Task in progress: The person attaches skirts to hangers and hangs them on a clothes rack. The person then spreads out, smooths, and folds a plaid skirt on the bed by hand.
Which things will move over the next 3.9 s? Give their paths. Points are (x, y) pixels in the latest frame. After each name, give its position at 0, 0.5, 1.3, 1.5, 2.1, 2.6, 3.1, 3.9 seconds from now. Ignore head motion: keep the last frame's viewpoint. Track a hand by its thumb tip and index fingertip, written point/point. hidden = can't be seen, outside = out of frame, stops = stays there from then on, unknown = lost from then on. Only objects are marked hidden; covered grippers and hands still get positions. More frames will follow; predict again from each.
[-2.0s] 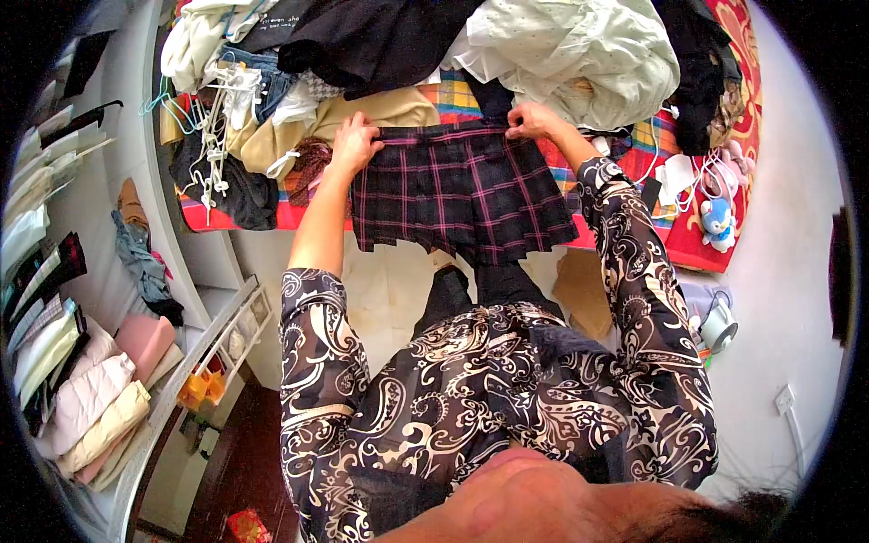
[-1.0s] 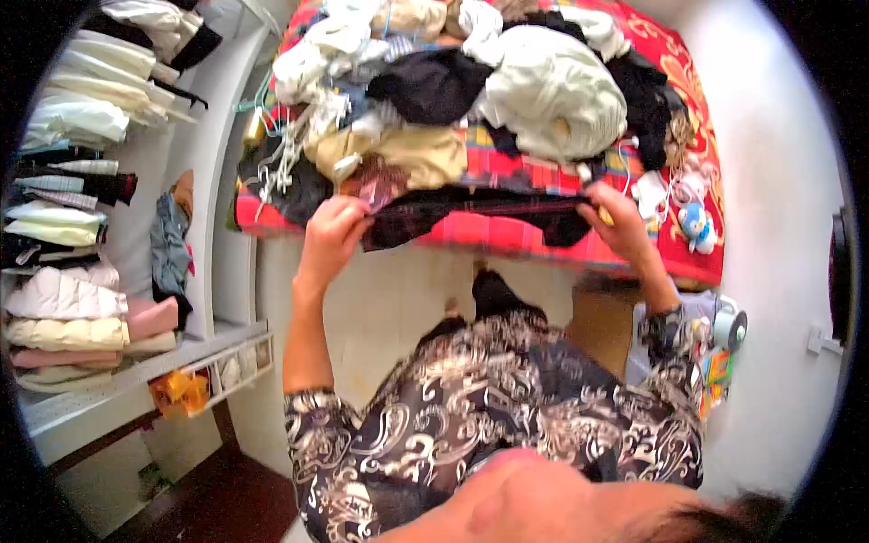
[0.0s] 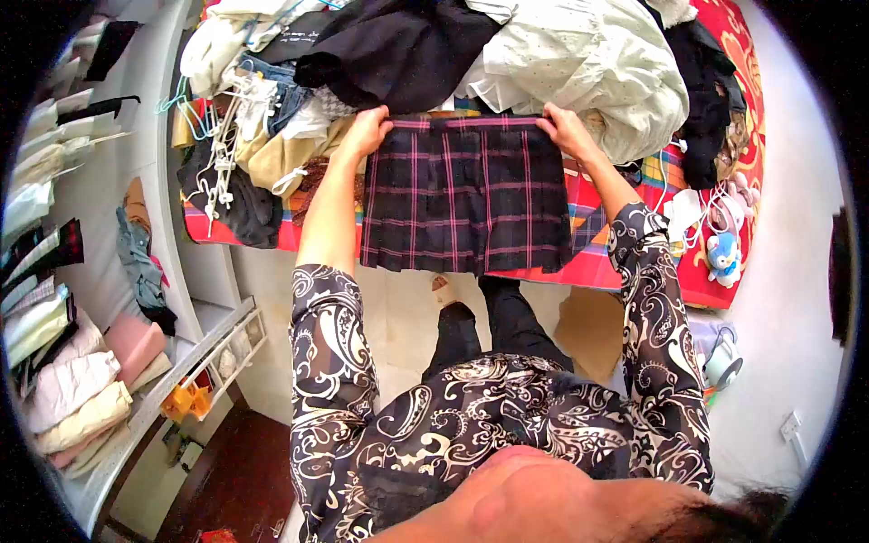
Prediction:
black and pink plaid skirt: (466, 194) (467, 181) (468, 178) (467, 180) (470, 176) (470, 180) (467, 186) (463, 187)
left hand: (393, 124)/(387, 117) (444, 178)/(437, 172) (458, 183)/(453, 180) (469, 198)/(466, 186) (476, 196)/(470, 176) (472, 243)/(478, 222) (426, 265)/(415, 260) (406, 254)/(405, 249)
right hand: (537, 122)/(546, 117) (483, 191)/(492, 183) (487, 220)/(484, 207) (472, 239)/(468, 226) (470, 175)/(465, 164) (492, 278)/(488, 277) (476, 254)/(469, 246) (420, 250)/(416, 252)

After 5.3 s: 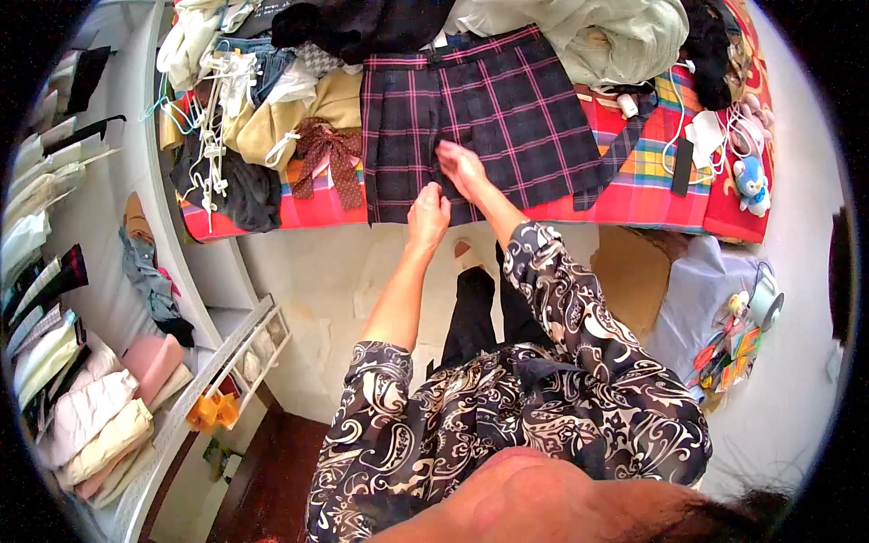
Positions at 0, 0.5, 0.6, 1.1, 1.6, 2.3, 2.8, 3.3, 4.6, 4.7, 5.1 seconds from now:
left hand: (444, 198)/(438, 192) (445, 225)/(444, 210) (446, 233)/(447, 219) (408, 205)/(401, 189) (384, 83)/(367, 78) (385, 81)/(365, 72) (373, 84)/(369, 81) (365, 82)/(367, 84) (394, 76)/(390, 69) (389, 74)/(384, 72) (378, 78)/(371, 77)
right hand: (446, 151)/(439, 143) (458, 217)/(454, 216) (468, 231)/(464, 231) (524, 200)/(522, 204) (549, 74)/(550, 76) (531, 33)/(521, 44) (535, 44)/(524, 54) (534, 39)/(544, 49) (552, 44)/(566, 58) (554, 45)/(567, 59) (543, 51)/(542, 50)

